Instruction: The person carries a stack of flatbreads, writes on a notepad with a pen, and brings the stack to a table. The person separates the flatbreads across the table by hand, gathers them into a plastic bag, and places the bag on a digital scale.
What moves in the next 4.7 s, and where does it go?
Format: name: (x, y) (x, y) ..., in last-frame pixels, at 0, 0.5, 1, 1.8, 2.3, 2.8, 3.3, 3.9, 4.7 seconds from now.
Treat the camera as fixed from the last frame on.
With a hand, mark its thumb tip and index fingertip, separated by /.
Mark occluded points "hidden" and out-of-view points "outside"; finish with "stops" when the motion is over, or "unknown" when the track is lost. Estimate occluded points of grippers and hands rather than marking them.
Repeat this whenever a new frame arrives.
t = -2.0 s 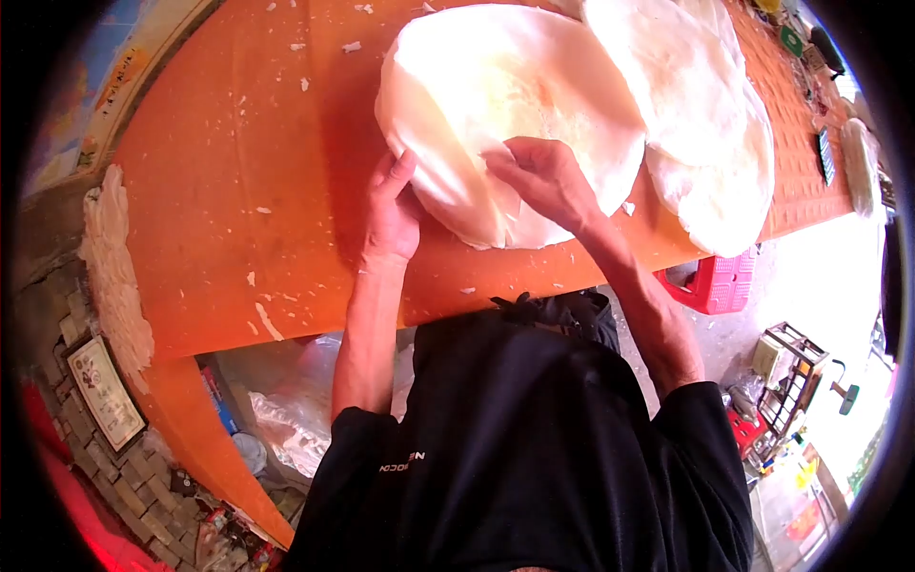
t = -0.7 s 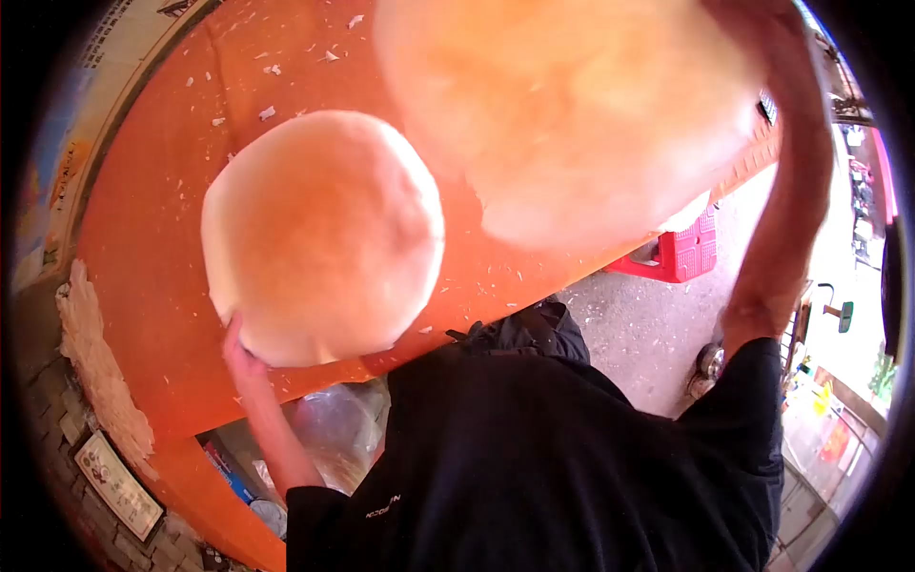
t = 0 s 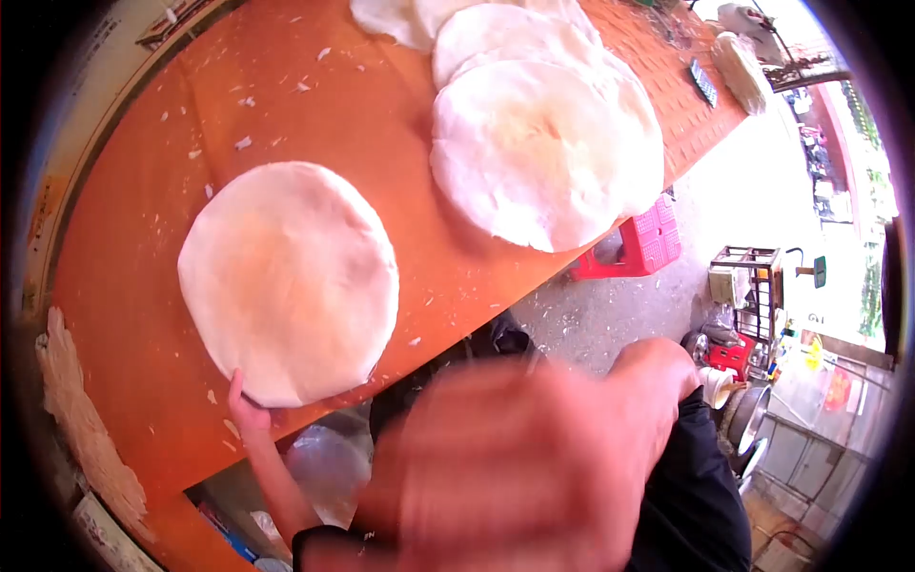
stack of round white flatbreads: (289, 283) (293, 284) (287, 289) (266, 310) (302, 280) (298, 282) (257, 315) (248, 318) (267, 303)
thin round white flatbread: hidden hidden hidden (286, 274) (378, 64) (423, 74) stops
left hand: (236, 370)/(245, 354) (237, 373)/(243, 361) (231, 379)/(239, 359) (240, 376)/(233, 358) (256, 375)/(254, 356) (244, 387)/(245, 365) (235, 384)/(225, 354) (238, 383)/(231, 355) (256, 375)/(242, 354)
right hand: (419, 520)/(357, 513) outside outside (264, 355)/(266, 348) outside (371, 184)/(366, 188) (263, 366)/(259, 349) (254, 390)/(248, 353) (270, 352)/(279, 347)

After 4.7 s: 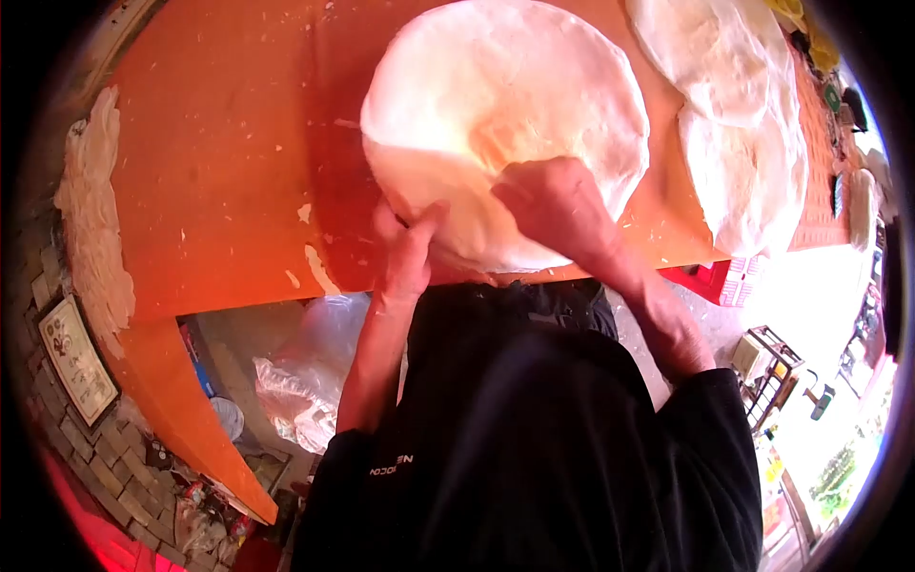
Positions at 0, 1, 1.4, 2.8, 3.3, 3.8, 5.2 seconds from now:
stack of round white flatbreads: (505, 136) (513, 130) (513, 131) (514, 124) (511, 126) (519, 127) (476, 145)
thin round white flatbread: (509, 126) outside hidden outside outside outside hidden
thin round white flatbread: hidden hidden hidden (514, 117) (511, 116) (523, 108) (686, 107)
left hand: (441, 207)/(420, 175) (419, 224)/(404, 188) (414, 230)/(410, 196) (457, 201)/(443, 169) (444, 211)/(440, 182) (438, 212)/(440, 198) (399, 224)/(379, 186)
right hand: (504, 191)/(517, 190) outside unknown

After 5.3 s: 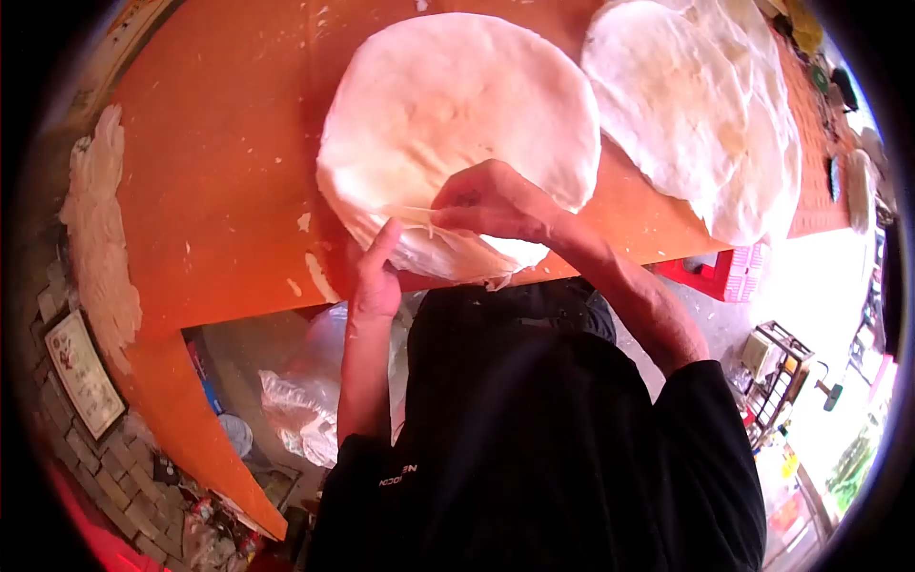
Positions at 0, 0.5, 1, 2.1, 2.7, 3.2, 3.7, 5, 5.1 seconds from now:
stack of round white flatbreads: (457, 149) (455, 151) (466, 148) (457, 149) (454, 144) (461, 141) (420, 172) (387, 179) (393, 176)
thin round white flatbread: (462, 137) (459, 140) (471, 130) (768, 154) stops
thin round white flatbread: hidden hidden hidden hidden (457, 133) (460, 119) outside (612, 16) (612, 16)
left hand: (395, 224)/(375, 191) (404, 222)/(384, 193) (393, 238)/(382, 211) (368, 253)/(362, 220) (397, 223)/(382, 191) (396, 242)/(378, 215) (337, 262)/(334, 237) (341, 247)/(334, 223) (347, 250)/(337, 226)
right hand: (448, 219)/(447, 214) (443, 220)/(447, 203) (441, 219)/(452, 216) (710, 163)/(716, 154) (441, 211)/(436, 197) (445, 215)/(444, 209) unknown

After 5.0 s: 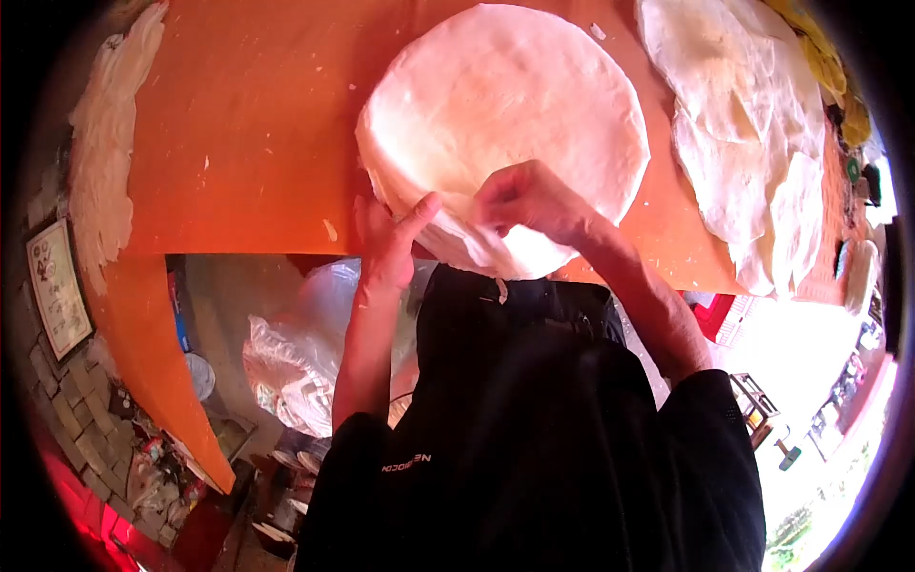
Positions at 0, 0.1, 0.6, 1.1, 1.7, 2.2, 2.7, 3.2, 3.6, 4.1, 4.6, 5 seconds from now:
stack of round white flatbreads: (503, 140) (504, 140) (503, 141) (503, 142) (495, 148) (495, 148) (504, 141) (508, 137) (504, 139) (503, 141) (434, 145) (439, 144)
thin round white flatbread: (508, 132) (509, 129) (514, 127) (515, 122) outside outside hidden hidden hidden hidden hidden hidden
thin round white flatbread: hidden hidden hidden hidden hidden hidden hidden (516, 128) (511, 134) (510, 132) (678, 113) (792, 168)
left hand: (434, 195)/(422, 168) (435, 201)/(421, 172) (434, 204)/(418, 175) (431, 198)/(409, 177) (415, 215)/(391, 185) (417, 217)/(400, 186) (413, 207)/(400, 175) (436, 185)/(432, 148) (438, 187)/(426, 151) (429, 195)/(419, 167) (321, 180)/(328, 159) (315, 197)/(320, 164)
right hand: (481, 220)/(480, 216) (484, 204)/(487, 205) (470, 198)/(475, 201) (449, 194)/(458, 179) unknown

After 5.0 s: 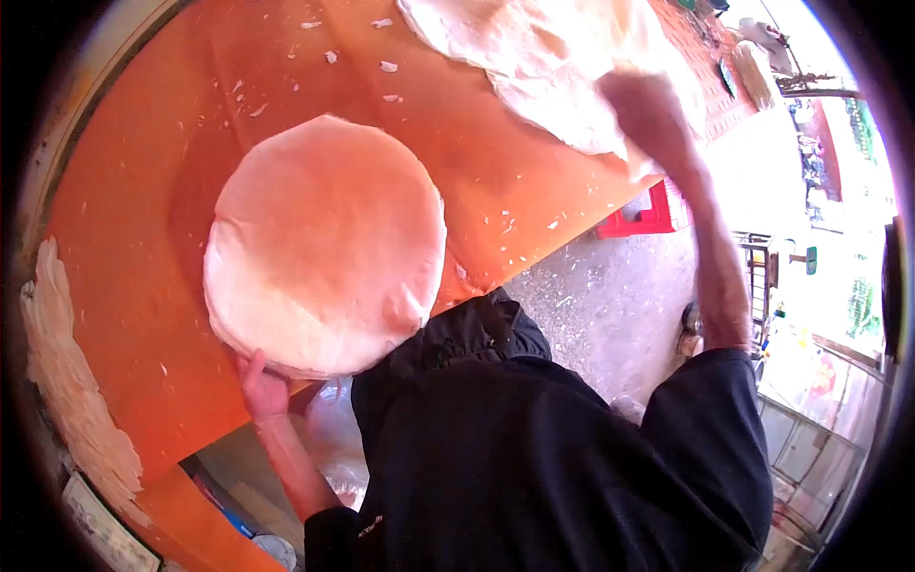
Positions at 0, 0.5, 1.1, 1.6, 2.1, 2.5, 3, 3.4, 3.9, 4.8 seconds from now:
thin round white flatbread: (608, 50) (561, 126) (574, 127) (565, 120) (607, 136) (607, 136) (607, 136) (607, 136) (607, 136) hidden
thin round white flatbread: hidden hidden hidden (621, 140) outside (517, 64) (511, 90) (511, 90) (511, 90) hidden
thin round white flatbread: hidden hidden hidden hidden hidden hidden (442, 30) outside (433, 41) (433, 41)
left hand: (259, 353)/(247, 323) (234, 363)/(218, 352) (587, 178)/(573, 151) (615, 139)/(615, 137) outside (548, 111)/(544, 101) outside unknown
right hand: (612, 102)/(609, 103) (572, 171)/(577, 166) (640, 173)/(641, 169) (627, 171)/(631, 163) (609, 183)/(626, 159) (608, 169)/(622, 149) (553, 173)/(561, 146) (551, 174)/(559, 146) (549, 175)/(556, 149) (334, 300)/(338, 252)

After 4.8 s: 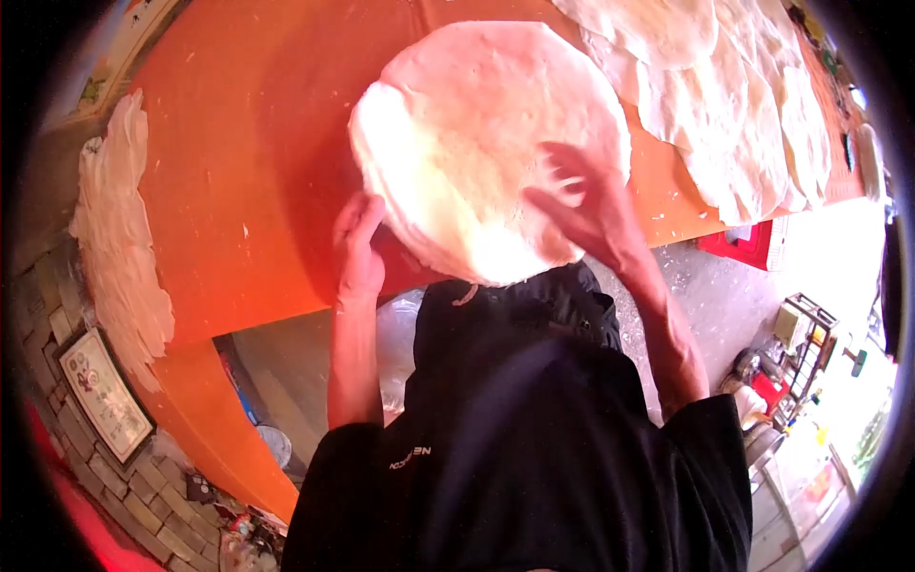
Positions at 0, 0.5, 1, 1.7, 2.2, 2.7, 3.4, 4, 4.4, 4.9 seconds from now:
stack of round white flatbreads: (490, 152) (487, 152) (483, 154) (486, 152) (430, 179) (420, 178) (405, 178) (423, 183) (418, 181) (409, 176)
thin round white flatbread: hidden (488, 141) (467, 151) (477, 147) (498, 104) outside outside stops
thin round white flatbread: hidden hidden hidden hidden hidden hidden (360, 170) outside outside outside
left hand: (376, 198)/(382, 187) (398, 189)/(399, 163) (406, 206)/(404, 183) (419, 208)/(418, 187) (351, 234)/(342, 197) unknown
right hand: (531, 197)/(545, 152) (463, 193)/(457, 185) (431, 206)/(442, 210) (442, 217)/(444, 214) (566, 72)/(557, 67) unknown

